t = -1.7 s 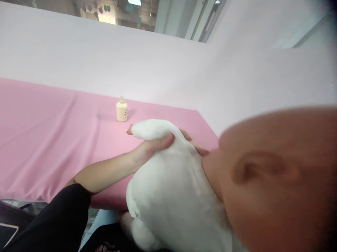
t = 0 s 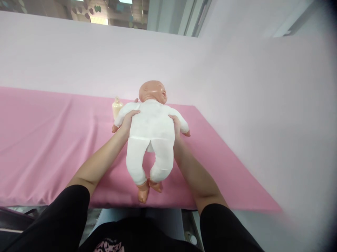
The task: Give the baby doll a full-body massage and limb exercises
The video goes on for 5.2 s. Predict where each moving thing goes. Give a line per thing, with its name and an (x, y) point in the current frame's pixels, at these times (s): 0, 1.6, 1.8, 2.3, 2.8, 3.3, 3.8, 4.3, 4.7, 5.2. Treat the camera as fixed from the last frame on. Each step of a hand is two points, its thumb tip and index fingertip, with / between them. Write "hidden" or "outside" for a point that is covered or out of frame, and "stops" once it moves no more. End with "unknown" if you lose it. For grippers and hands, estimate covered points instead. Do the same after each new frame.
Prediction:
baby doll in white clothes: (151, 133) hidden hidden hidden (150, 140) (148, 143) (148, 143) (148, 143) (150, 144) (147, 141)

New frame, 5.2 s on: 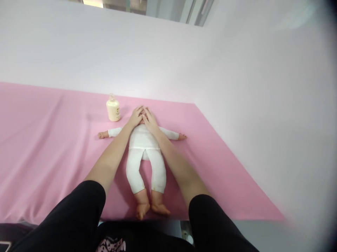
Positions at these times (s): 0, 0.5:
right hand: (143, 115)/(143, 109) (152, 112)/(149, 110)

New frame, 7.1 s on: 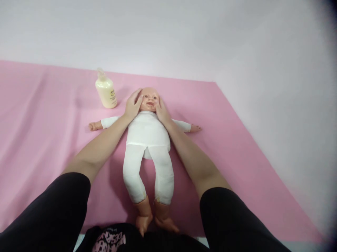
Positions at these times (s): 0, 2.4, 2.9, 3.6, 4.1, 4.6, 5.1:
left hand: (142, 95)/(142, 89) (150, 107)/(146, 88) (148, 105)/(145, 87) (144, 100)/(145, 87) (140, 91)/(144, 86) (148, 108)/(143, 85) (147, 110)/(139, 88)
right hand: (154, 97)/(152, 94) (155, 104)/(154, 91) (147, 109)/(158, 91) (152, 99)/(158, 90) (158, 94)/(157, 89) (151, 108)/(157, 89) (149, 109)/(158, 90)

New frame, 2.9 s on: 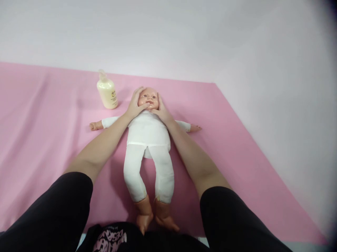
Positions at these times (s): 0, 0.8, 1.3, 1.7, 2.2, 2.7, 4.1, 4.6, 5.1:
left hand: (149, 105)/(145, 88) (145, 101)/(146, 88) (141, 92)/(144, 87) (149, 109)/(143, 86) (147, 111)/(140, 89) (141, 110)/(142, 88) (146, 102)/(144, 88) (142, 111)/(140, 89) (147, 108)/(142, 89)
right hand: (147, 110)/(158, 92) (153, 100)/(158, 91) (159, 95)/(157, 89) (151, 108)/(157, 90) (149, 110)/(158, 91) (155, 106)/(157, 91) (150, 107)/(158, 91) unknown

